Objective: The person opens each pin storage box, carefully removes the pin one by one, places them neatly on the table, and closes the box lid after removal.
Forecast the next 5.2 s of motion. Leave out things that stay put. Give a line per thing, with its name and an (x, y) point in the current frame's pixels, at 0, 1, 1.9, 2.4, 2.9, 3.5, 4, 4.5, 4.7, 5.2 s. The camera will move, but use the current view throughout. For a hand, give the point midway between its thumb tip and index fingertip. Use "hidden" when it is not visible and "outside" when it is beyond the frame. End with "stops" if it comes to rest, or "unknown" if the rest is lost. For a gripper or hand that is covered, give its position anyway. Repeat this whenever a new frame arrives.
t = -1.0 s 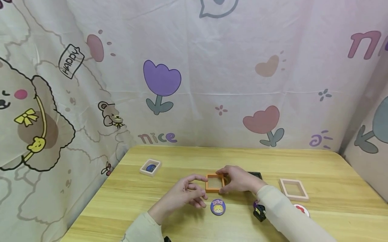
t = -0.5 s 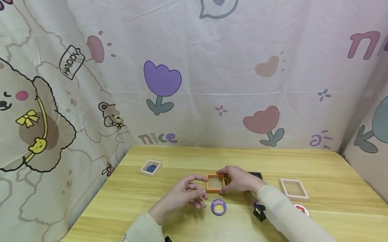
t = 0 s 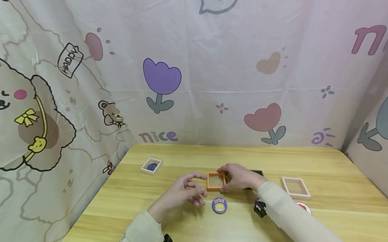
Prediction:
small pale pink hinged box: (152, 166) (152, 166) (152, 166) (152, 166) (152, 166) (149, 166) (148, 168) (152, 176) (155, 178) (165, 177)
dark blue round pin: (152, 167) (152, 167) (152, 167) (152, 167) (152, 167) (150, 167) (149, 169) (152, 178) (154, 179) (164, 179)
left hand: (203, 186) (180, 177) (148, 173) (138, 174) (137, 174) (140, 174) (141, 176) (145, 182) (148, 183) (158, 181)
right hand: (216, 184) (210, 179) (177, 175) (165, 174) (157, 172) (152, 172) (152, 173) (155, 183) (156, 184) (165, 182)

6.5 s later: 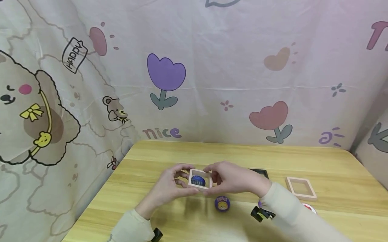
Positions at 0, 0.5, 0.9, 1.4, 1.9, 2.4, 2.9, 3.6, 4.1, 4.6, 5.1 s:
small pale pink hinged box: (200, 179) (213, 180) (216, 183) (218, 188) (218, 191) (217, 186) (216, 185) (216, 183) (216, 183) (216, 181) (216, 180)
dark blue round pin: (198, 181) (211, 181) (214, 183) (216, 189) (217, 191) (216, 186) stops
left hand: (193, 181) (202, 180) (206, 184) (210, 189) (209, 192) (209, 187) (208, 184) stops
right hand: (200, 186) (212, 187) (214, 189) (214, 195) (220, 200) (212, 191) (209, 181) (210, 172) (211, 170) (211, 166) (211, 164)

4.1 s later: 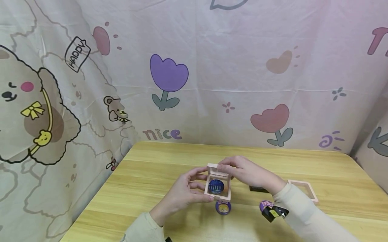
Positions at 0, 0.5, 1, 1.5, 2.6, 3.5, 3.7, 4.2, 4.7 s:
small pale pink hinged box: (218, 184) (218, 183) (218, 181) (217, 180) (214, 177) (213, 176) stops
dark blue round pin: (216, 186) (216, 187) (215, 187) (214, 186) (210, 182) stops
right hand: (214, 172) (213, 167) (213, 166) (213, 164) (218, 159) (204, 180) (202, 181) (202, 184) (205, 185)

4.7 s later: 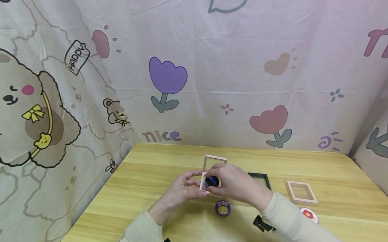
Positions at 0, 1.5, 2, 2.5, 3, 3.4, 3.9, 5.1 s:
small pale pink hinged box: (210, 175) (187, 166) (175, 163) (167, 162) (167, 163) (169, 165) (176, 168) (218, 191)
dark blue round pin: (212, 182) (204, 194) (195, 199) (184, 203) (177, 206) (177, 205) (179, 206) hidden
left hand: (203, 185) (176, 173) (164, 170) (155, 170) (154, 171) (156, 172) (163, 175) (206, 196)
right hand: (204, 187) (196, 198) (187, 205) (177, 211) (170, 213) (169, 213) (176, 202) (229, 180)

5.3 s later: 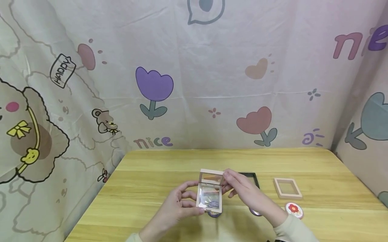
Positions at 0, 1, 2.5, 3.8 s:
small pale pink hinged box: (210, 194) (210, 190) (211, 191) (179, 187)
left hand: (199, 199) (196, 192) (198, 193) (175, 190)
right hand: (219, 181) (214, 192) (214, 193) (219, 216)

